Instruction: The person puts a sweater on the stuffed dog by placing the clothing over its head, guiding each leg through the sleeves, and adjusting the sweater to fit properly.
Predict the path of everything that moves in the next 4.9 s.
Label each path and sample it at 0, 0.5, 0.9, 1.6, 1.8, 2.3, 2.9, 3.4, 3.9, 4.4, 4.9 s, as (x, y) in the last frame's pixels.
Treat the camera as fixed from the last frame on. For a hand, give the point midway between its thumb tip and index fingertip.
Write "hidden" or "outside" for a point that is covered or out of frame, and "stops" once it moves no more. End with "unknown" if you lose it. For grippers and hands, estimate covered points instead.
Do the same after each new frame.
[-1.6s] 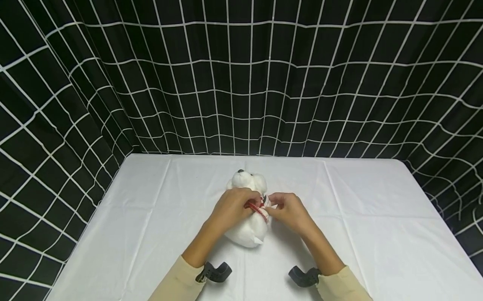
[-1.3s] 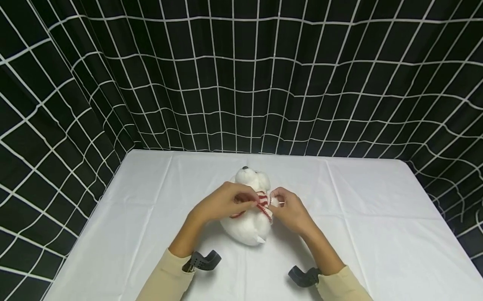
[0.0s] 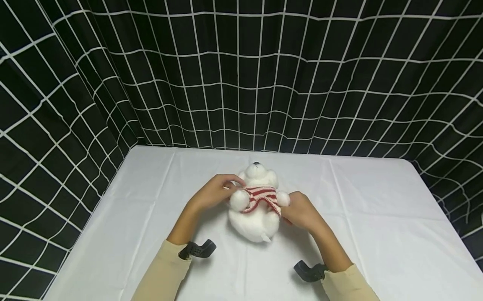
white stuffed dog: (256, 204) (260, 205) (263, 206) (262, 204) (264, 205) (267, 204) (263, 204) stops
red and white striped sweater: (261, 198) (264, 199) (266, 200) (266, 193) (269, 194) (271, 193) (268, 194) (267, 195) (267, 195) (264, 205) (264, 201)
left hand: (252, 185) (255, 189) (257, 190) (257, 184) (256, 188) (262, 185) (253, 185) (252, 201) (260, 208) (237, 210) (252, 193)
right hand: (286, 205) (291, 189) (285, 191) (284, 185) (288, 191) (286, 189) (287, 188) (294, 209) (290, 212) (301, 217) (304, 200)

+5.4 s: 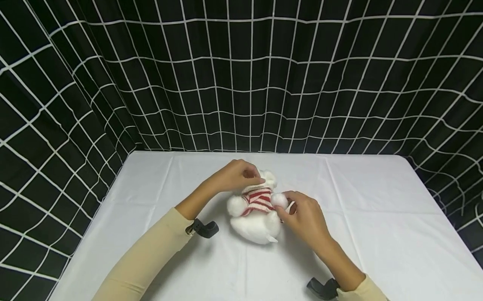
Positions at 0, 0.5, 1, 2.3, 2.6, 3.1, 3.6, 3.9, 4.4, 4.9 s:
left hand: (269, 181) (260, 177) (256, 189) (254, 195) (253, 207) (247, 211) (262, 197) (263, 190) (263, 196) (263, 204)
right hand: (286, 198) (292, 205) (294, 204) (270, 197) (289, 198) (291, 202) (286, 196) (281, 190) (281, 198) (282, 202)

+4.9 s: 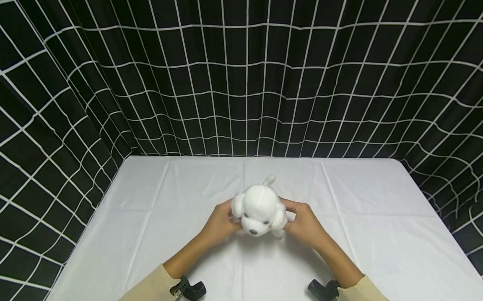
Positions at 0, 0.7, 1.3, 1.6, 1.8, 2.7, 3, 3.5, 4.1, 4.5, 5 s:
red and white striped sweater: hidden hidden (278, 197) (279, 199) (277, 198) (268, 193) (264, 191) (258, 189) (257, 188) (254, 189) (250, 191)
left hand: (260, 208) (257, 190) (259, 191) (259, 197) (257, 196) (256, 193) (259, 205) (263, 202) (251, 212) (251, 216) (255, 216)
right hand: (279, 206) (278, 186) (278, 191) (276, 196) (276, 199) (279, 190) (275, 195) (273, 195) (273, 205) (276, 209) (272, 202)

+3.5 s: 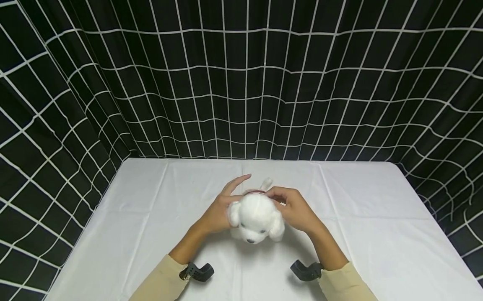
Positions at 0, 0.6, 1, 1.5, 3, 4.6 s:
white stuffed dog: (255, 216) (256, 214) (256, 213) (259, 213) (259, 205) (262, 207)
left hand: (262, 205) (249, 214) (250, 218) (254, 219) (251, 213) (256, 212)
right hand: (272, 198) (272, 208) (274, 211) (271, 204) (280, 206) unknown

